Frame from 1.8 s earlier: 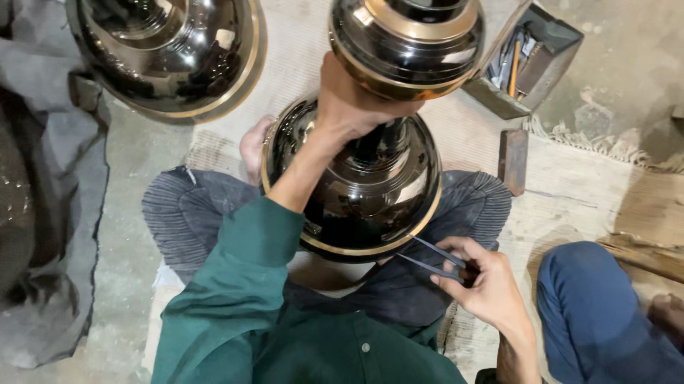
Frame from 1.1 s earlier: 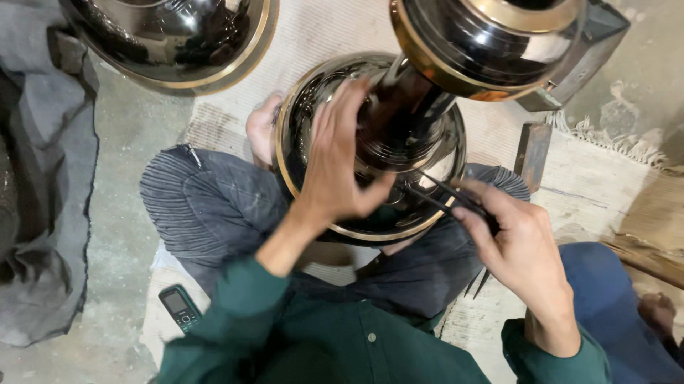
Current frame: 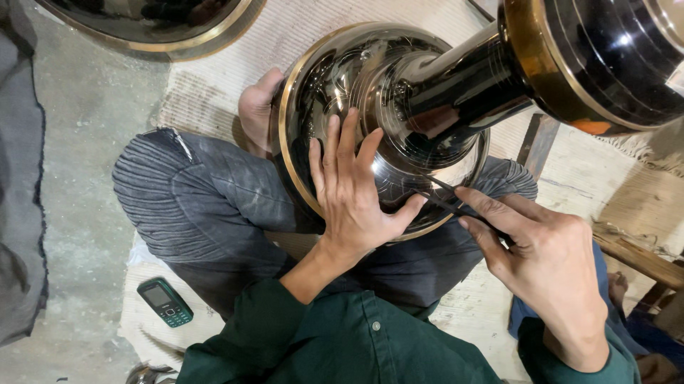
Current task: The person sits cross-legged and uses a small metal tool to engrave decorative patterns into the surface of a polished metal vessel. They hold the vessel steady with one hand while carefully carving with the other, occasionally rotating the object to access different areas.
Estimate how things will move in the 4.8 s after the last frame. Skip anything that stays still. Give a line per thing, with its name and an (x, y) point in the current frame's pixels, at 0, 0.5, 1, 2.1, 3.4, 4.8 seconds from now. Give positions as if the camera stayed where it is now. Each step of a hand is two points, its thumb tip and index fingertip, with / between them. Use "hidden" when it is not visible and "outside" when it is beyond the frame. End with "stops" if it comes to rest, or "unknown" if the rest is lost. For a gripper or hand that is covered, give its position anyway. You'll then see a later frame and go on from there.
metal divider compass: (460, 207) (453, 205) (450, 205) (444, 203) (441, 201) (429, 217)
left hand: (419, 193)/(374, 133) (420, 194)/(373, 130) (419, 194)/(373, 130) (419, 196)/(373, 129) (421, 193)/(374, 130) (358, 189)/(329, 123)
right hand: (464, 223)/(460, 190) (461, 223)/(455, 191) (462, 225)/(453, 191) (461, 227)/(448, 194) (459, 227)/(447, 192) (453, 249)/(413, 193)

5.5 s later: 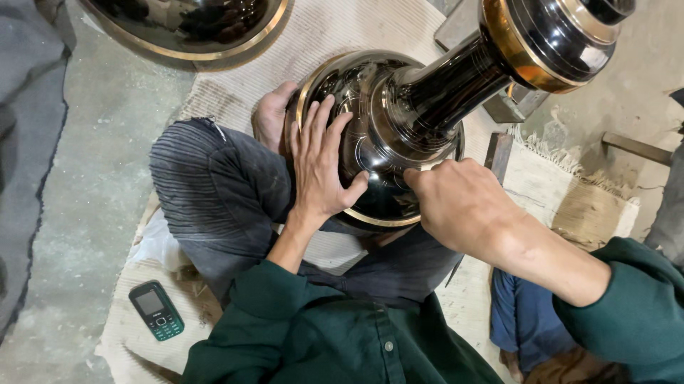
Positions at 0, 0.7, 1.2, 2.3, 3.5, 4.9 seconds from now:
black and gold metal vase: (433, 101) (427, 103) (427, 101) (431, 106) (446, 114) hidden
metal divider compass: (436, 186) (431, 185) (417, 188) hidden (471, 193) (459, 177)
left hand: (367, 173)/(346, 111) (367, 166)/(343, 108) (365, 168)/(342, 109) (376, 167)/(350, 109) (507, 95)/(497, 50) unknown
right hand: (436, 193)/(418, 181) (428, 202)/(420, 187) (421, 203)/(436, 190) (447, 172)/(441, 166) (485, 199)/(478, 193) (471, 192)/(465, 170)

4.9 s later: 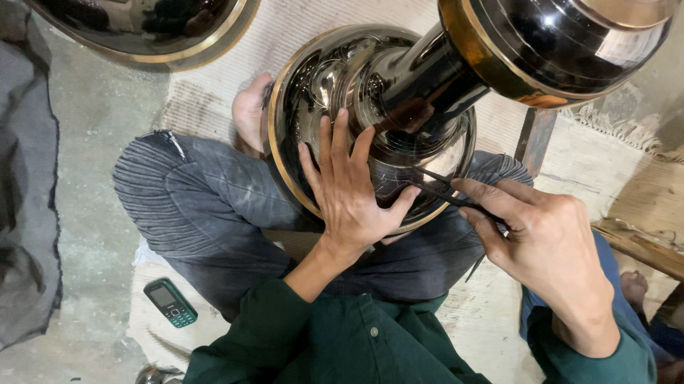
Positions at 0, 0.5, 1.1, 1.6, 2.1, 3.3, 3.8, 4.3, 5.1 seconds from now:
metal divider compass: (451, 194) (449, 192) (445, 191) (441, 191) (439, 190) (437, 189) (433, 190) (424, 202) (423, 206)
right hand: (465, 213)/(458, 186) (465, 213)/(457, 184) (463, 214)/(456, 186) (464, 212)/(451, 187) (466, 212)/(449, 185) (465, 211)/(447, 184) (459, 212)/(441, 178) (443, 234)/(409, 183) (448, 241)/(414, 202)

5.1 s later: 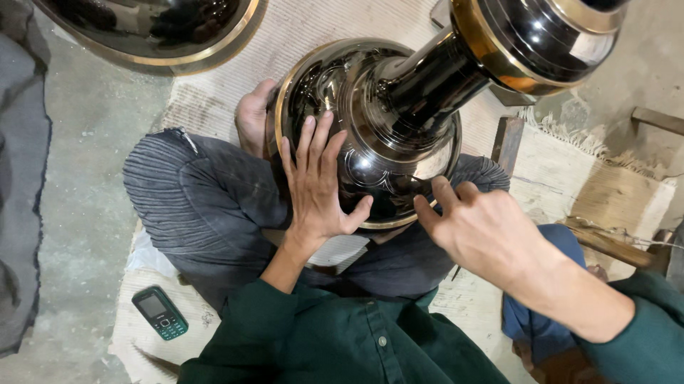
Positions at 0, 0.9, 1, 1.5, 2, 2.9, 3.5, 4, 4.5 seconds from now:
metal divider compass: (427, 194) (428, 185) (432, 183) hidden hidden (479, 198) (458, 176) (452, 174) (451, 174)
left hand: (370, 197)/(340, 131) (372, 195)/(343, 128) (371, 195)/(344, 129) (377, 192)/(344, 126) (382, 189)/(347, 120) (485, 102)/(512, 32) (417, 179)/(373, 111) (416, 175)/(365, 112) (415, 175)/(366, 113)
right hand: (452, 224)/(419, 192) (463, 191)/(434, 174) (475, 182)/(434, 164) (447, 165)/(438, 163) (450, 163)/(453, 164) (488, 208)/(488, 193) (462, 191)/(466, 163) (457, 188)/(456, 163) (456, 187)/(453, 162)

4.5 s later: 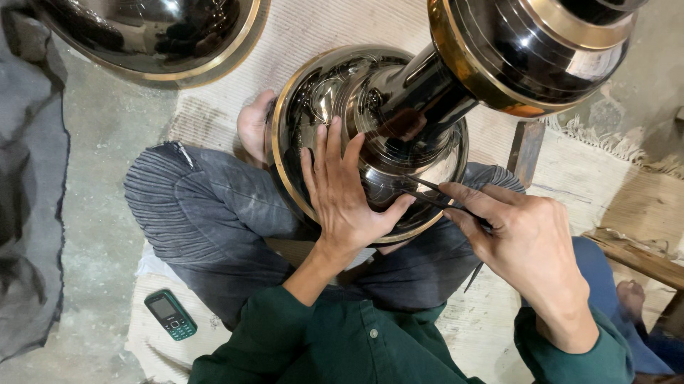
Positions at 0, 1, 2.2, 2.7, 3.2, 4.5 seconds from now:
metal divider compass: (445, 199) (432, 194) (429, 192) stops
right hand: (449, 213)/(447, 187) (445, 211)/(437, 185) (437, 212)/(433, 185) stops

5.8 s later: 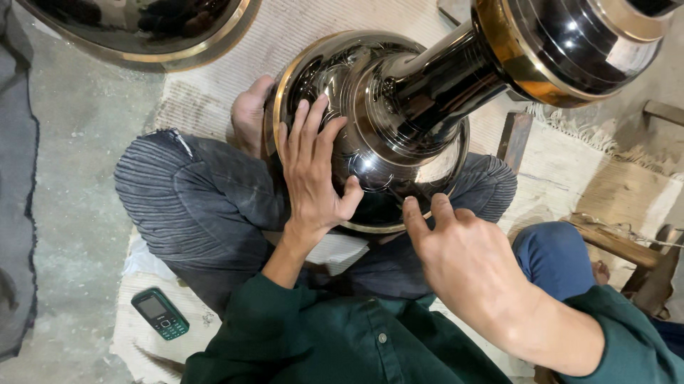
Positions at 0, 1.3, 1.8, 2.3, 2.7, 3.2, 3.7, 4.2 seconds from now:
black and gold metal vase: (430, 99) (431, 96) (427, 97) (431, 101) (435, 120) (433, 111) (430, 99) (431, 94)
metal divider compass: (424, 207) hidden hidden hidden (482, 237) (473, 230) (463, 190) (453, 188)
left hand: (354, 179)/(341, 118) (354, 176)/(343, 116) (355, 176)/(345, 115) (363, 161)/(346, 95) (516, 82)/(495, 37) (486, 99)/(509, 22) (412, 191)/(379, 122) (414, 181)/(373, 122)
right hand: (439, 245)/(410, 191) (473, 184)/(435, 173) (459, 177)/(447, 171) (471, 185)/(456, 174) (486, 254)/(483, 216) (472, 246)/(472, 211) (477, 198)/(470, 175) (459, 202)/(455, 174)

